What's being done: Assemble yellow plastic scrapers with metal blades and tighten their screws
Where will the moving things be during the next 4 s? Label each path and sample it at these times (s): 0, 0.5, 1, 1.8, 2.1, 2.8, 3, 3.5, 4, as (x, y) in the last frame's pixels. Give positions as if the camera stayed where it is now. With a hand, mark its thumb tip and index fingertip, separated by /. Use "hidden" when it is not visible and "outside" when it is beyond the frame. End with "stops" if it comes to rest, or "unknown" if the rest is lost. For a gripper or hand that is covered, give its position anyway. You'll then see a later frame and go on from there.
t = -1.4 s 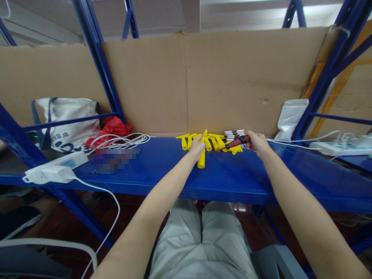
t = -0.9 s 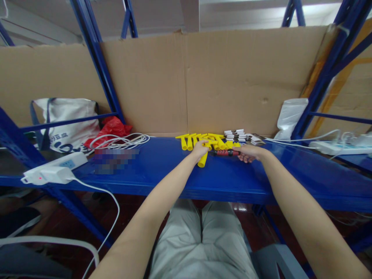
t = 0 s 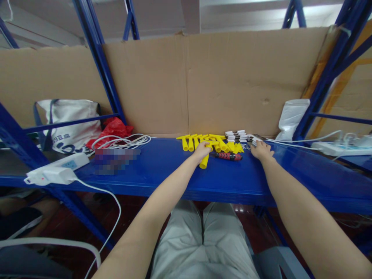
yellow plastic scraper with blade: (206, 155) (205, 155) (205, 155) (196, 143) (190, 141) (218, 147) (224, 153) (225, 156) (225, 158)
black and white packaging card: hidden (256, 137) (244, 138) (220, 141) (219, 143) (214, 138) (217, 135) (217, 134) (213, 138)
left hand: (210, 150)/(211, 143) (210, 150)/(211, 143) (210, 150)/(211, 143) (197, 139)/(196, 133) (189, 136)/(186, 132) (205, 136)/(206, 135) (205, 130)/(211, 135) (212, 131)/(211, 135) (211, 137)/(208, 138)

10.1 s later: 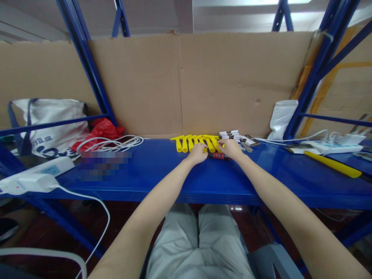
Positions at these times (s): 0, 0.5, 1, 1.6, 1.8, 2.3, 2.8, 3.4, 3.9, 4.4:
yellow plastic scraper handle: (204, 146) (206, 146) (203, 143) (203, 147) (205, 147) (205, 148) (197, 149) (201, 154) stops
metal scraper blade: hidden hidden hidden hidden hidden hidden hidden hidden (248, 143) (226, 135)
left hand: (206, 152)/(210, 149) (207, 140)/(211, 139) (202, 139)/(203, 137) (206, 145)/(207, 140) (210, 147)/(211, 144) (210, 149)/(209, 142) (206, 146)/(205, 143) (214, 155)/(212, 152) stops
right hand: (219, 145)/(216, 143) (213, 145)/(210, 145) (205, 154)/(202, 154) (216, 143)/(213, 137) (220, 140)/(218, 133) (218, 141)/(216, 135) (215, 144)/(212, 143) (244, 145)/(253, 145) (245, 143)/(251, 144) (234, 135)/(234, 138)

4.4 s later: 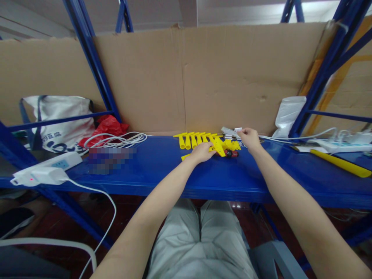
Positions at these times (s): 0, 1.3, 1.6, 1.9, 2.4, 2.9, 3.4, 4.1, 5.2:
metal scraper blade: (230, 133) (219, 142) (220, 143) (224, 146) (229, 149) (224, 145) stops
left hand: (216, 152)/(214, 149) (213, 148)/(212, 144) (214, 149)/(219, 142) (217, 150)/(222, 145) (221, 151)/(227, 145) (215, 147)/(220, 140) stops
right hand: (238, 132)/(237, 136) (220, 148)/(223, 151) (221, 148)/(223, 151) (224, 145)/(224, 147) (225, 142)/(225, 145) (237, 145)/(235, 142) (230, 148)/(227, 146) (233, 141)/(226, 139) (226, 139)/(225, 135)

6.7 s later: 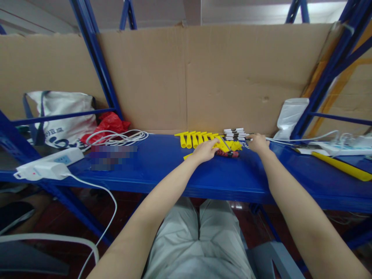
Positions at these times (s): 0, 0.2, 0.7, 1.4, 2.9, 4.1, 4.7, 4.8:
yellow plastic clamp plate: (223, 144) (224, 145) (224, 147) (225, 149) (226, 153) stops
left hand: (217, 148)/(219, 142) (217, 148)/(221, 143) (218, 150)/(222, 145) (220, 151)/(223, 147) (221, 153)/(225, 151) stops
right hand: (249, 142)/(244, 137) (250, 146)/(246, 143) (251, 148)/(246, 147) (247, 148)/(245, 149) (225, 145)/(226, 141) (248, 146)/(244, 145) (243, 147)/(242, 148) (243, 149)/(242, 150)

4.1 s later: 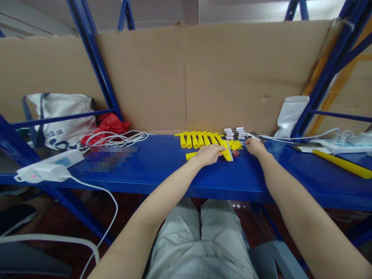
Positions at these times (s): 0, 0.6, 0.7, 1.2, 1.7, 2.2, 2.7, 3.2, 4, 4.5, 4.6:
right hand: (248, 145)/(244, 144) (244, 146)/(243, 147) (243, 148)/(243, 149) (247, 144)/(245, 144) (243, 149)/(243, 151) (229, 139)/(229, 141) (225, 143)/(226, 145) (226, 143)/(225, 145) (225, 142)/(223, 143) (226, 139)/(224, 134) (227, 137)/(225, 135)

